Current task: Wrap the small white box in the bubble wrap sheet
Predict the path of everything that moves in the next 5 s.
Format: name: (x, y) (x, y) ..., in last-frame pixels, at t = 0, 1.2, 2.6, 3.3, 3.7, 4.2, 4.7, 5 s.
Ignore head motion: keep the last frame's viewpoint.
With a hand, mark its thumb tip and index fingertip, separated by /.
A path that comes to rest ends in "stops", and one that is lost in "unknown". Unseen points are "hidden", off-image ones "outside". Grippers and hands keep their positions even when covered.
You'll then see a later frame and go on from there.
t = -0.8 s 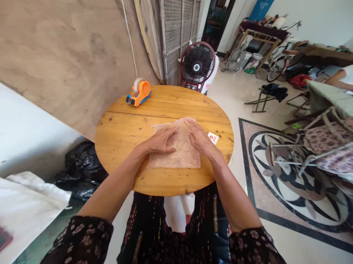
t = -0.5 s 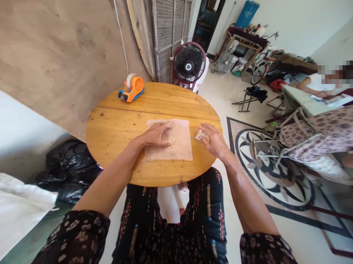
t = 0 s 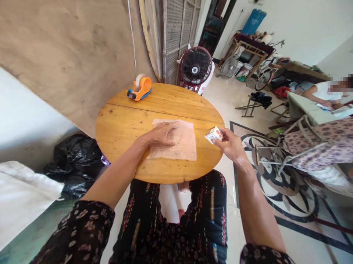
small white box: (214, 135) (175, 133) stops
bubble wrap sheet: (174, 141) (171, 142) (170, 141) (169, 139) (172, 133) stops
left hand: (173, 144)/(179, 123) (172, 145)/(179, 121) (174, 140)/(179, 130) (174, 138)/(178, 133) (177, 132)/(182, 131) (175, 130)/(181, 129) (173, 135)/(178, 129) (170, 136)/(179, 129)
right hand: (211, 139)/(213, 129) (178, 140)/(172, 126) (176, 153)/(178, 129) (180, 155)/(176, 151) (181, 140)/(178, 142) (180, 133)/(177, 135) stops

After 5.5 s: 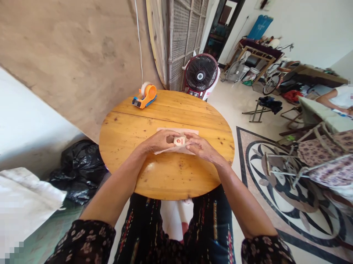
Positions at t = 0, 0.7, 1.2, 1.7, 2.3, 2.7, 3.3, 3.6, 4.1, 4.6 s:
left hand: (176, 146)/(183, 138) (176, 142)/(180, 133) (174, 139)/(174, 140) (172, 140)/(171, 141) (175, 140)/(173, 141) stops
right hand: (185, 147)/(185, 149) (184, 138)/(184, 140) (183, 138)/(182, 139) (185, 140)/(185, 143) (184, 140)/(185, 144) (185, 141)/(187, 144) (183, 140)/(186, 144) (183, 142)/(183, 144) (185, 141)/(187, 145) (178, 144)/(177, 144)

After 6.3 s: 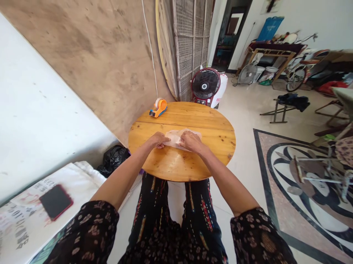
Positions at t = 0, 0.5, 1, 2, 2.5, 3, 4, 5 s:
left hand: (172, 141)/(166, 141) (171, 140)/(169, 140) (174, 138)/(171, 139) (174, 138)/(173, 140) (178, 141)/(179, 142) (180, 141)/(181, 144) stops
right hand: (179, 143)/(182, 142) (179, 145)/(181, 140) (180, 144)/(181, 141) (179, 145)/(181, 140) (180, 143)/(181, 142) (179, 144)/(181, 140) (184, 149)/(182, 140) (183, 137)/(179, 136)

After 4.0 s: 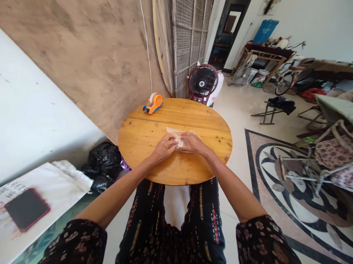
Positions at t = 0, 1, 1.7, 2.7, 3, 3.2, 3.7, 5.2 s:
bubble wrap sheet: (180, 139) (181, 138) (185, 138) (187, 139) (185, 135) (182, 137) (183, 136) (185, 140)
right hand: (180, 149)/(179, 140) (181, 137)/(176, 136) (185, 126)/(179, 117) (184, 125)/(182, 120) (190, 120)/(188, 117) (185, 131)/(182, 133) (178, 148)/(171, 147) (188, 143)/(192, 143)

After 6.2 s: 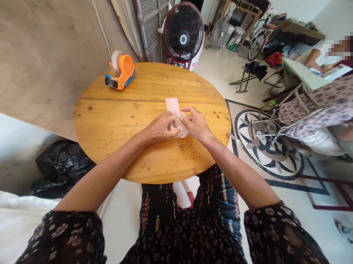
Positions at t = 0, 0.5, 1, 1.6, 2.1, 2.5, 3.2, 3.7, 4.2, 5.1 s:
left hand: (179, 130)/(175, 128) (169, 131)/(176, 130) (170, 130)/(175, 127) (171, 130)/(176, 125) (171, 128)/(178, 119) (172, 128)/(177, 127) (173, 127)/(174, 130) (173, 127)/(174, 130) (172, 129)/(174, 130) (169, 129)/(177, 125)
right hand: (181, 119)/(180, 111) (181, 121)/(178, 109) (182, 130)/(175, 109) (181, 131)/(174, 103) (180, 131)/(182, 108) (184, 132)/(177, 118) (173, 98)/(171, 97) (173, 102)/(173, 104) (174, 99)/(176, 99) (173, 99)/(177, 101)

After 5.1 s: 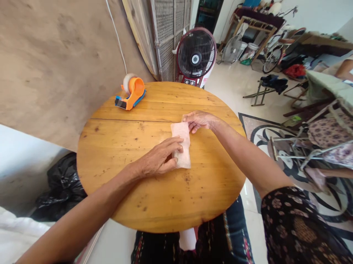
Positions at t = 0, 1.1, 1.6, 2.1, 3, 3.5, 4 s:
right hand: (180, 121)/(184, 123) (186, 138)/(182, 139) (187, 140)/(186, 139) (190, 138)/(188, 139) unknown

